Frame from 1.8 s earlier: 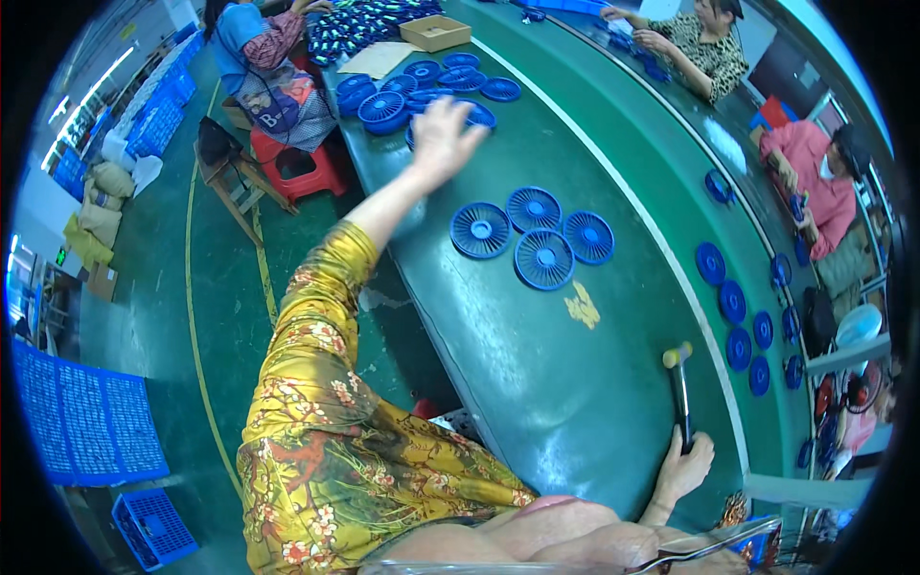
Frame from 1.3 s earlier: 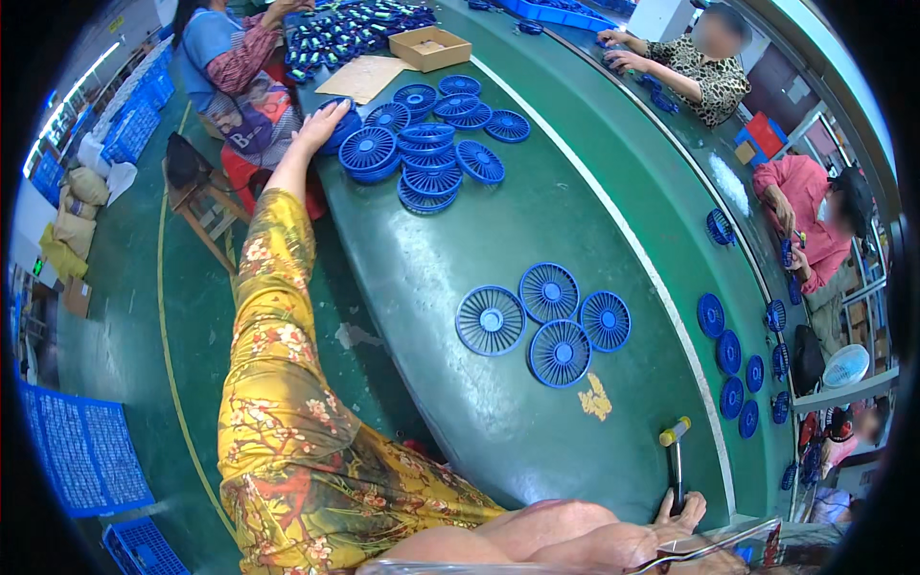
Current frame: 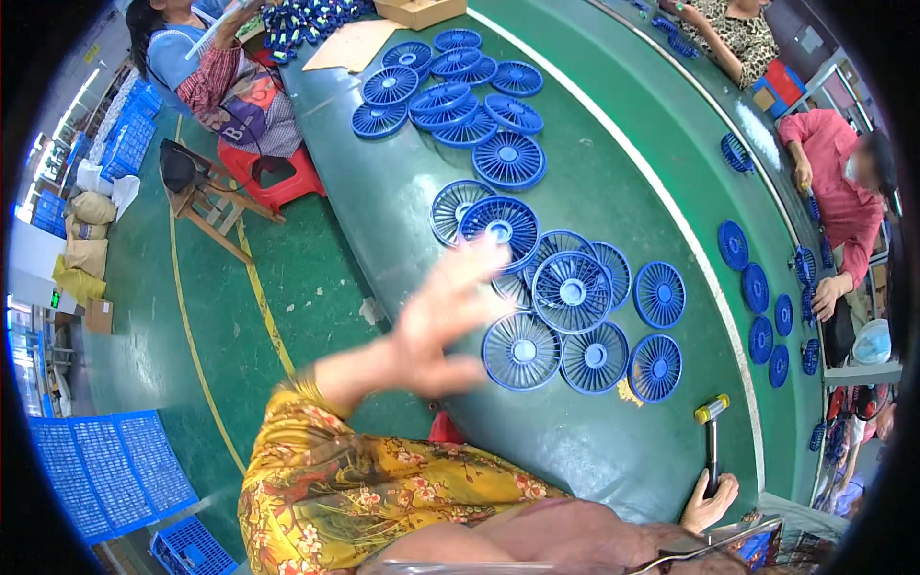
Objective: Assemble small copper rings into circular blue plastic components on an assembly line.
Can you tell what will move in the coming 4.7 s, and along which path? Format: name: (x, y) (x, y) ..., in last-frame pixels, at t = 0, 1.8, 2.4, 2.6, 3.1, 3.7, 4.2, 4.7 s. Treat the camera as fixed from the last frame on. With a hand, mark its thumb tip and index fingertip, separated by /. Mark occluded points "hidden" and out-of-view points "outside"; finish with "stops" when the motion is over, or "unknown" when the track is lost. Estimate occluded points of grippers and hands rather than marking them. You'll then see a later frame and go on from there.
round blue plastic grille: hidden (542, 402) (542, 402) (542, 402) (551, 377) (543, 345) (538, 333) (536, 346)
round blue plastic grille: hidden (427, 366) (526, 412) (550, 424) stops
left hand: (489, 368)/(512, 300) (421, 87)/(396, 90) (452, 135)/(409, 136) (472, 207)/(445, 176) (570, 465)/(608, 435) (583, 426)/(602, 408) (575, 420)/(589, 384) (573, 427)/(592, 397)
right hand: (708, 473)/(719, 479) (449, 438)/(421, 406) (514, 449)/(523, 417) outside unknown

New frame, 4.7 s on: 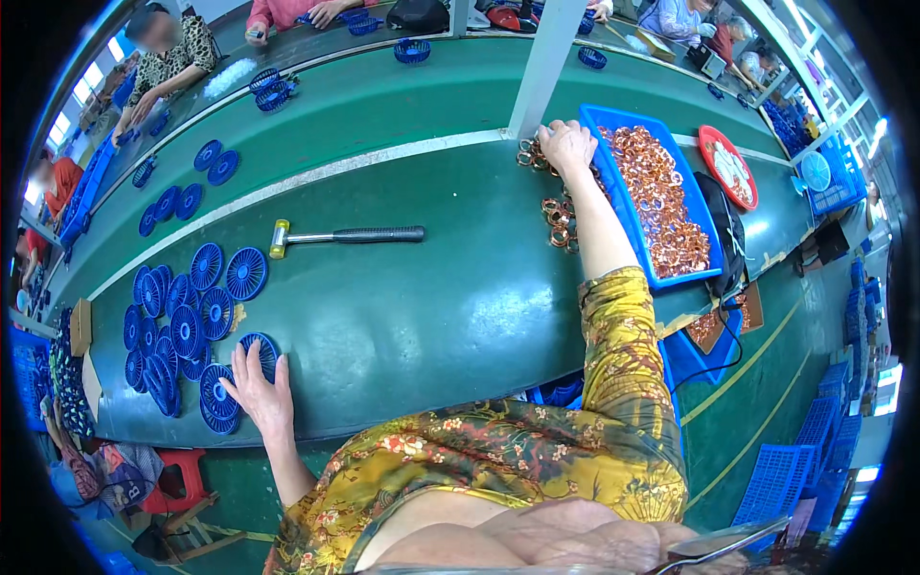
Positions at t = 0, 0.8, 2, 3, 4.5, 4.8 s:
round blue plastic grille: (259, 356) (301, 353) (305, 354) (309, 350) (369, 337) (365, 335)
left hand: (278, 362)/(251, 343) (269, 347)/(260, 329) (330, 365)/(301, 329) (322, 359)/(301, 329) (332, 342)/(346, 328) (363, 358)/(346, 341)
right hand: (541, 129)/(552, 130) (515, 155)/(523, 149) (618, 165)/(635, 149) (545, 199)/(561, 176) (381, 357)/(382, 353) (379, 354)/(380, 349)

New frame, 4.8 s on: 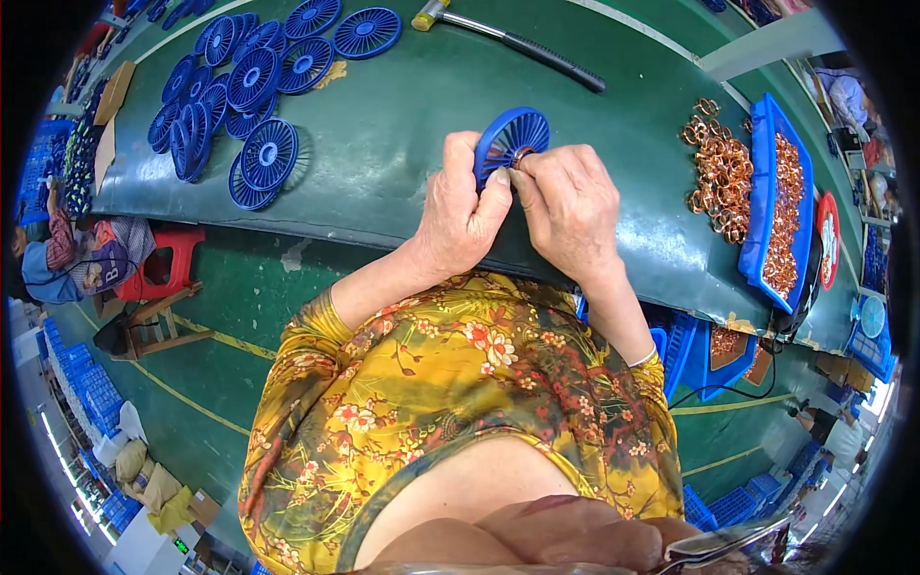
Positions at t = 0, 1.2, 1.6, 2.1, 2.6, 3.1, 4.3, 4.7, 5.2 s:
round blue plastic grille: (512, 148) (531, 209) (561, 180) stops
round blue plastic grille: (269, 154) (269, 154) (269, 154) (264, 146) (504, 152) (513, 163) (481, 166) stops
round blue plastic grille: (252, 185) (252, 185) (252, 185) (252, 185) (252, 185) (252, 185) (252, 185) (241, 162) (506, 147)
small copper ring: hidden hidden hidden (619, 115) (528, 172) (522, 172) hidden hidden hidden
small copper ring: hidden hidden hidden hidden hidden hidden hidden (668, 188) (617, 191)
left hand: (500, 171)/(488, 143) (540, 210)/(545, 167) (543, 228)/(560, 166) (282, 152)/(258, 124) (438, 128)/(487, 122) (501, 161)/(497, 129) (353, 146)/(300, 118) (251, 162)/(238, 157) (458, 120)/(481, 129)
right hand: (517, 176)/(527, 171) (540, 223)/(546, 187) (682, 136)/(688, 145) (620, 134)/(625, 129) (521, 193)/(533, 187) (519, 191)/(529, 181) (691, 194)/(692, 201) (667, 190)/(674, 194) (595, 209)/(620, 203)

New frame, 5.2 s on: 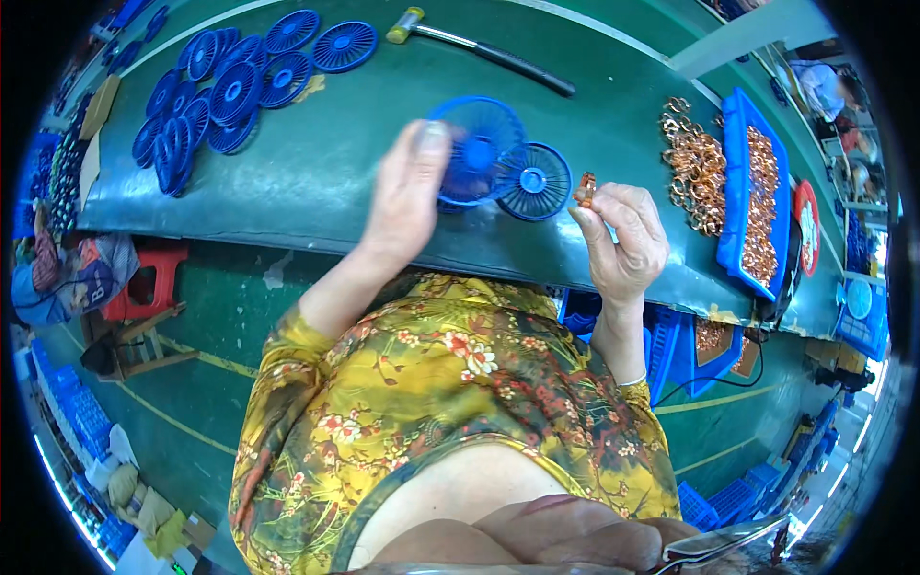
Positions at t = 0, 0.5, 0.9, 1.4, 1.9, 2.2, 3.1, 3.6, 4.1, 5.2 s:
round blue plastic grille: (473, 149) (458, 168) (458, 170) (387, 162) (403, 165) (407, 163) (424, 171) (542, 184) (533, 182) (413, 136)
small copper ring: (586, 188) (632, 196) (649, 206) (789, 45) hidden hidden hidden hidden hidden hidden
small copper ring: hidden hidden hidden hidden hidden hidden (674, 190) (608, 200) (540, 189) hidden
left hand: (428, 128)/(451, 136) (411, 144)/(439, 154) (398, 147)/(427, 153) (361, 156)/(380, 158) (392, 165)/(386, 161) (374, 165)/(390, 163) (372, 158)/(400, 159) (513, 156)/(524, 159) (525, 182)/(521, 153) (418, 173)/(418, 132)
right hand: (566, 207)/(589, 199) (645, 185)/(634, 199) (679, 198)/(657, 210) (792, 53)/(791, 56) unknown

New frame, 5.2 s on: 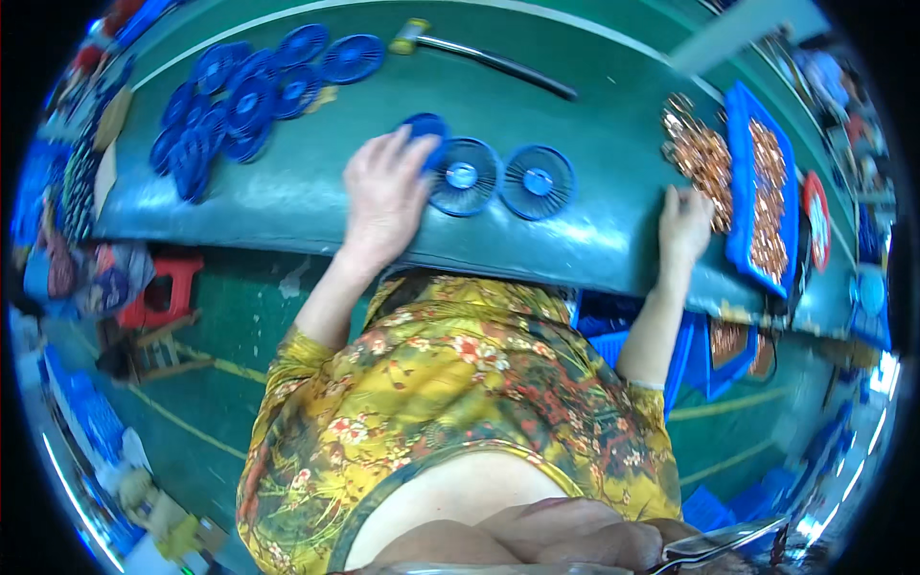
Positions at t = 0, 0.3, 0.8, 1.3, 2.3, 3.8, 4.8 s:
round blue plastic grille: (423, 142) (354, 143) stops
round blue plastic grille: (352, 59) (352, 59) (350, 73) (516, 160) (535, 209) (537, 215) (420, 142)
small copper ring: hidden (668, 188) (638, 186) (567, 202) (541, 195) (540, 226) hidden
left hand: (430, 178)/(428, 138) (411, 90)/(386, 53) (368, 64)/(334, 39) (471, 131)/(488, 141) (538, 212)/(537, 169) (536, 228)/(530, 182) (354, 101)/(328, 78)
right hand: (669, 188)/(677, 194) (672, 177)/(678, 183) (626, 197)/(635, 192) (547, 222)/(574, 214) (539, 220)/(530, 190) (555, 212)/(568, 163) (658, 163)/(663, 172)

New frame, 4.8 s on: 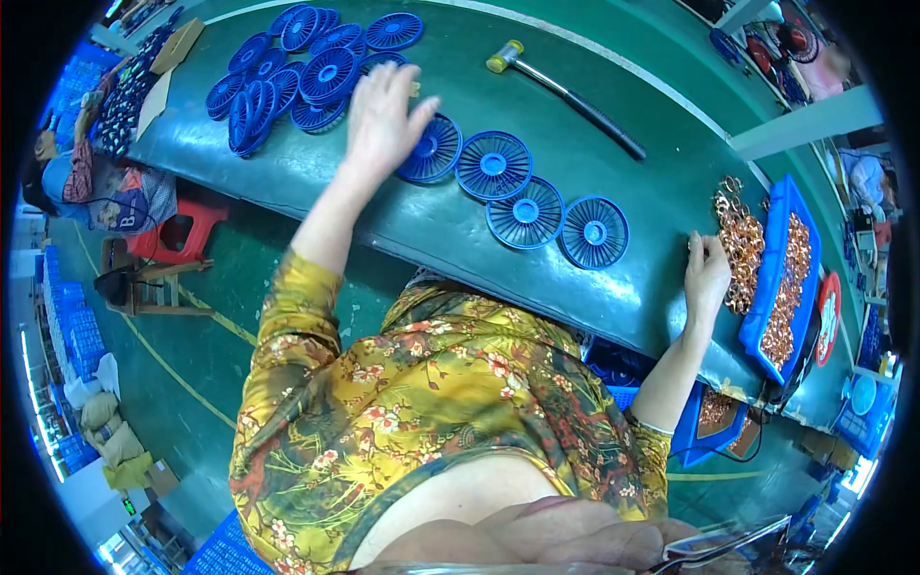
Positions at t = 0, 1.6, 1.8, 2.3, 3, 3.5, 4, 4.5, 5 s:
round blue plastic grille: (381, 69) (597, 223) (602, 241) (607, 274) (622, 265) (634, 262) (635, 268) (628, 269) (630, 274)
small copper ring: hidden (608, 236) (609, 247) (616, 283) (642, 282) (635, 289) (637, 289) (638, 294) (640, 282)
left hand: (433, 101)/(414, 70) (578, 243)/(576, 217) (586, 253)/(601, 204) (607, 289)/(617, 240) (621, 265)/(639, 213) (630, 280)/(640, 273) (629, 287)/(638, 280) (630, 253)/(633, 219) (626, 266)/(627, 252)
right hand: (699, 235)/(700, 245) (586, 253)/(603, 257) (587, 258)/(614, 232) (615, 282)/(627, 248) (626, 292)/(643, 297) (628, 303)/(628, 296) (622, 297)/(627, 301) (620, 302)/(639, 305) (623, 287)/(638, 297)

